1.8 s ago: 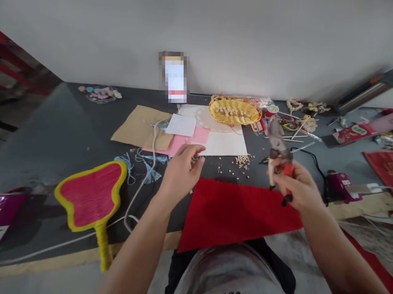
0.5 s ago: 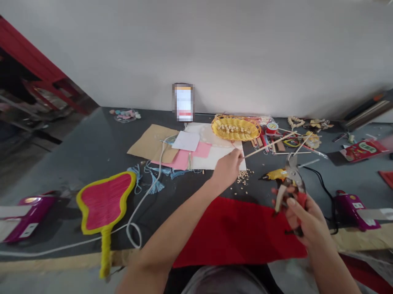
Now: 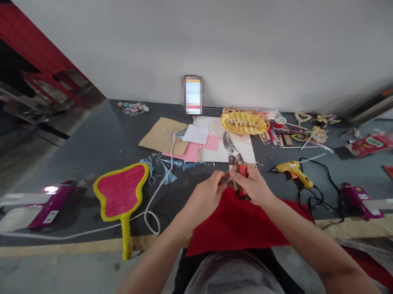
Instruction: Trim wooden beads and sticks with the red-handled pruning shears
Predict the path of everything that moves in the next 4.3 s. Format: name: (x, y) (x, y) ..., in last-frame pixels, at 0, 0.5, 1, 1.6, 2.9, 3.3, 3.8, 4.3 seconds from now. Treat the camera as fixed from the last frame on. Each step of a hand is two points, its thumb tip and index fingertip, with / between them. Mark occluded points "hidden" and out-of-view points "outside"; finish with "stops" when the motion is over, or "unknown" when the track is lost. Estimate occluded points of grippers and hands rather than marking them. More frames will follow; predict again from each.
red-handled pruning shears: (236, 162) (238, 166) (233, 173) (233, 179) stops
thin wooden stick: (225, 179) (216, 157) (214, 160) hidden hidden hidden hidden (209, 171)
left hand: (221, 184)/(225, 181) (219, 157)/(222, 158) (219, 160)/(222, 163) (221, 165)/(224, 167) (222, 166)/(224, 169) (220, 169)/(223, 175) (223, 168)/(223, 174) (220, 167)/(222, 169)
right hand: (232, 170)/(235, 171) (247, 177)/(240, 173) (245, 183)/(236, 178) (242, 191)/(234, 168) (245, 191)/(232, 169) (245, 192)/(231, 168) (246, 193)/(231, 172) (246, 190)/(236, 186)

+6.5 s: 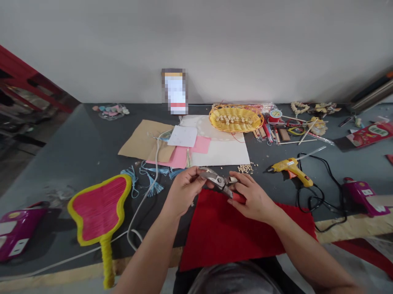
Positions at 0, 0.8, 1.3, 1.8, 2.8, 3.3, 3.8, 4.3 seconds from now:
red-handled pruning shears: (224, 185) (223, 185) (224, 187) (227, 180) (227, 185) (226, 185) (233, 177) (227, 184)
thin wooden stick: hidden hidden (195, 175) (195, 173) (191, 180) stops
right hand: (232, 199)/(230, 195) (239, 199)/(228, 193) (239, 198)/(231, 197) (241, 194)/(229, 184) (240, 199)/(228, 191) (242, 198)/(230, 192) (240, 192)/(231, 184) (239, 198)/(228, 190)

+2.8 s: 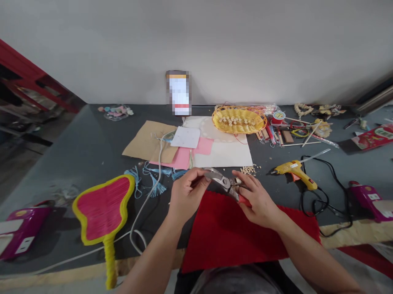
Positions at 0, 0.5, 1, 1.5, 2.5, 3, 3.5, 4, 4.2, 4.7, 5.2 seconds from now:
red-handled pruning shears: (230, 186) (229, 187) (236, 179) (230, 186) (229, 187) (230, 184) (229, 186) stops

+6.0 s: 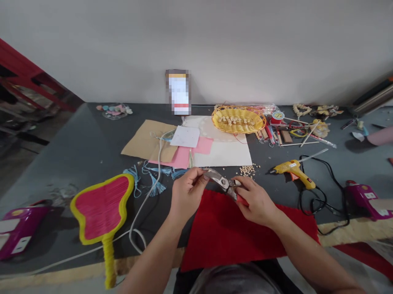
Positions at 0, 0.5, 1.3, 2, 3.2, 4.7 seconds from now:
left hand: (208, 175)/(207, 183) (212, 179)/(206, 184) (211, 177)/(209, 182) (211, 177)/(211, 182) (208, 172)/(211, 175) (212, 177)/(209, 184)

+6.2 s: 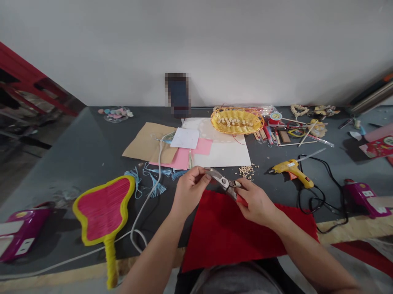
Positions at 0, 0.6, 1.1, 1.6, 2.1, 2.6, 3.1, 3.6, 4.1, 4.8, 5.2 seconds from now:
red-handled pruning shears: (228, 187) (228, 188) (228, 190) (247, 171) (252, 171) (274, 184) (272, 190) (269, 190) (266, 190) stops
thin wooden stick: (196, 179) (198, 179) (197, 181) (179, 194) (168, 207) (196, 188) (196, 190) (178, 196) (155, 204) (184, 187) (191, 183)
left hand: (212, 174)/(212, 177) (212, 177)/(210, 181) (213, 178)/(213, 183) (206, 175)/(205, 176) (204, 191)/(205, 193) (223, 179)/(226, 178) (228, 182)/(226, 182) (218, 174)/(221, 178) (191, 181)/(191, 180) (212, 172)/(210, 173) (219, 170)/(219, 172)
right hand: (239, 200)/(233, 199) (240, 200)/(231, 198) (240, 202)/(235, 203) (245, 182)/(239, 176) (248, 181)/(242, 175) (265, 198)/(259, 192) (265, 205)/(261, 199) (262, 205)/(259, 200) (260, 207)/(256, 201) stops

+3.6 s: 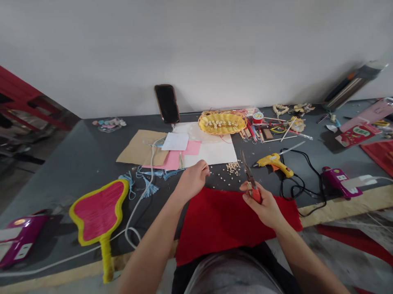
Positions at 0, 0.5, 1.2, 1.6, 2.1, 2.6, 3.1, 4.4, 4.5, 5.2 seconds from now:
red-handled pruning shears: (251, 180) (248, 180) (246, 180) (247, 179) (237, 177) (229, 187) (227, 189) stops
thin wooden stick: (169, 194) (147, 202) (175, 186) (182, 181) (202, 169) (197, 179) (196, 181) (194, 187) (193, 187) (197, 183)
left hand: (205, 170)/(208, 174) (181, 180)/(181, 179) (201, 170)/(200, 172) (207, 168)/(208, 170) (207, 168)/(211, 165) (210, 172)/(212, 175) (211, 174)/(213, 176) (210, 178)/(211, 180) stops
right hand: (245, 194)/(242, 190) (242, 196)/(239, 191) (241, 196)/(238, 191) (242, 196)/(239, 191) (242, 192)/(234, 184) (237, 201)/(229, 195) (236, 203)/(227, 196) (237, 205)/(229, 200) stops

